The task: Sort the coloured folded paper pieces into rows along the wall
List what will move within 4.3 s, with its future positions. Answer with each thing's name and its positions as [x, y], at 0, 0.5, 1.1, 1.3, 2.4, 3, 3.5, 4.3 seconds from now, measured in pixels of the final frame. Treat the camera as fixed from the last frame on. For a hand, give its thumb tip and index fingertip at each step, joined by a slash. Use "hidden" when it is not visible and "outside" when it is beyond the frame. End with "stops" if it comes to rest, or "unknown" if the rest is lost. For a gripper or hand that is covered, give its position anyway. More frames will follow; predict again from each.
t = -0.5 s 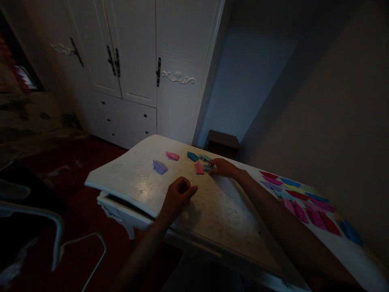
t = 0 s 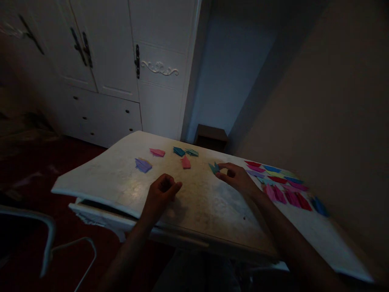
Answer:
light blue folded paper boat: [215, 169] [327, 208] [338, 225] [338, 225] [340, 229] stops
pink folded paper boat: [185, 162] [185, 162] [185, 162] [185, 162] [185, 162] [187, 162] [206, 166] [324, 224]
left hand: [182, 183]/[173, 188] [197, 189]/[186, 193] [229, 203]/[215, 205] [225, 201]/[213, 203] [209, 183]/[200, 185] [195, 167]/[189, 160] [218, 172]/[208, 158] [350, 243]/[315, 217]
right hand: [217, 173]/[216, 168] [327, 216]/[323, 208] [333, 226]/[338, 228] [334, 226]/[338, 227] [268, 209]/[259, 208] [267, 211]/[260, 209] [268, 211]/[260, 210] [256, 215]/[250, 200]

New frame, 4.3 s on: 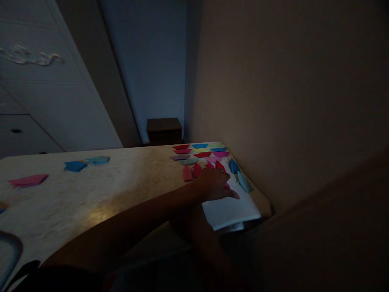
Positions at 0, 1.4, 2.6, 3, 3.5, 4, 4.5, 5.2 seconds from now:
light blue folded paper boat: [98, 161] [98, 161] [98, 161] [98, 161] [98, 161] [95, 163] [102, 170] [197, 183]
left hand: [241, 198]/[223, 184] [228, 192]/[234, 186] [180, 175]/[186, 173] [76, 214]/[89, 209] [5, 246]/[27, 237] outside/[18, 234] outside/[22, 231] [78, 227]/[91, 219]
right hand: [171, 206]/[165, 193] [169, 205]/[166, 194] [171, 209]/[170, 208] [169, 209]/[165, 206] [118, 201]/[119, 197] [97, 166]/[97, 162] [99, 176]/[103, 168] [194, 191]/[199, 177]

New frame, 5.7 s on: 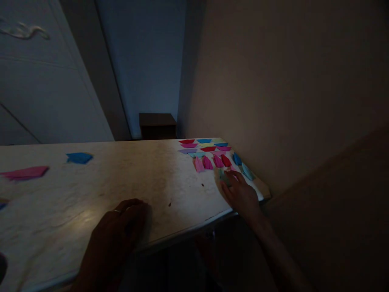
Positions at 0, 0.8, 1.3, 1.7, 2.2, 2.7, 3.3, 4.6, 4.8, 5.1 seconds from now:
purple folded paper boat: [2, 204] [2, 204] [2, 204] [2, 204] outside outside outside [60, 208] [78, 205] [129, 188]
left hand: [142, 215]/[148, 210] [144, 213]/[148, 208] [143, 213]/[149, 209] [101, 216]/[72, 235] outside outside outside [67, 222]/[65, 198] [83, 215]/[82, 193] [133, 200]/[131, 176]
right hand: [224, 182]/[224, 173] [225, 184]/[224, 174] [196, 193]/[199, 197] [179, 195]/[193, 202] [170, 206]/[185, 216] [172, 207]/[184, 213] [173, 208]/[183, 211] [174, 211]/[188, 216] stops

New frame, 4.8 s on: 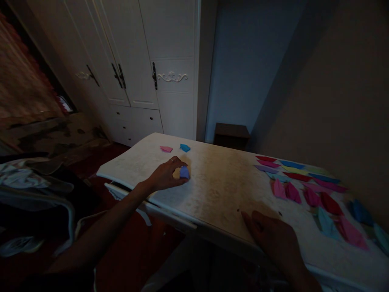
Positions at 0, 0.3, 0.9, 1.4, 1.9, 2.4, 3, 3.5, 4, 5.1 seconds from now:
purple folded paper boat: [184, 173] [212, 177] [307, 219] [303, 217] [301, 216] [303, 217] [305, 212] stops
left hand: [186, 180]/[188, 167] [214, 186]/[216, 168] [308, 234]/[320, 213] [309, 234]/[310, 199] [309, 230]/[299, 212] [310, 231]/[304, 212] [269, 206]/[265, 198] [187, 184]/[188, 185] [183, 184]/[185, 184] [186, 182]/[183, 183]
right hand: [243, 214]/[253, 230] [243, 212]/[252, 228] [261, 235]/[268, 257] [262, 236]/[267, 256] [263, 234]/[266, 255] [262, 235]/[265, 254] [263, 234]/[275, 260] [256, 215]/[274, 234] [295, 223]/[300, 219] [263, 195]/[269, 208]

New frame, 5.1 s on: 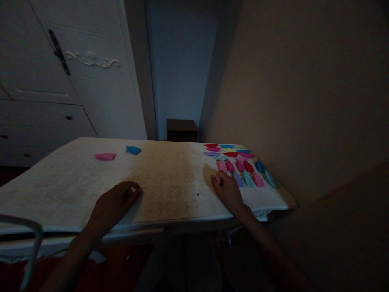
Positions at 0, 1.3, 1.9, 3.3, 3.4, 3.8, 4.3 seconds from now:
blue folded paper boat: [134, 150] [142, 153] [205, 173] [223, 180] stops
left hand: [140, 190]/[138, 193] [123, 190]/[104, 204] [128, 190]/[112, 206] [132, 190]/[116, 205] stops
right hand: [213, 176]/[218, 184] [142, 157]/[142, 148] [208, 176]/[208, 169] [220, 185]/[223, 182] [220, 185]/[223, 181] [223, 186]/[226, 177] [229, 187]/[227, 181]

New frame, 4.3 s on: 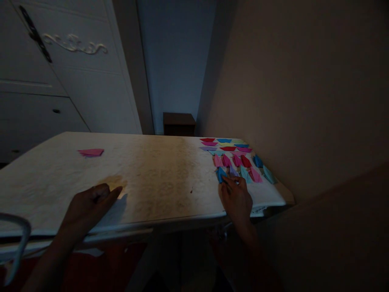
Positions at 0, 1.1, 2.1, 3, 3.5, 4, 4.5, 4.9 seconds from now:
pink folded paper boat: [91, 152] [90, 154] [115, 151] [210, 171] stops
left hand: [119, 190]/[100, 205] [98, 162]/[88, 162] [119, 159]/[111, 138] [212, 179]/[213, 165] [209, 178]/[212, 160] [193, 181]/[196, 165] [147, 187]/[151, 182] [139, 187]/[142, 187]
right hand: [225, 184]/[222, 177] [180, 188]/[197, 200] [175, 199]/[189, 208] [210, 195]/[226, 204] [212, 193]/[228, 203] [214, 190]/[229, 202] [196, 186]/[211, 195] [163, 182]/[177, 190]

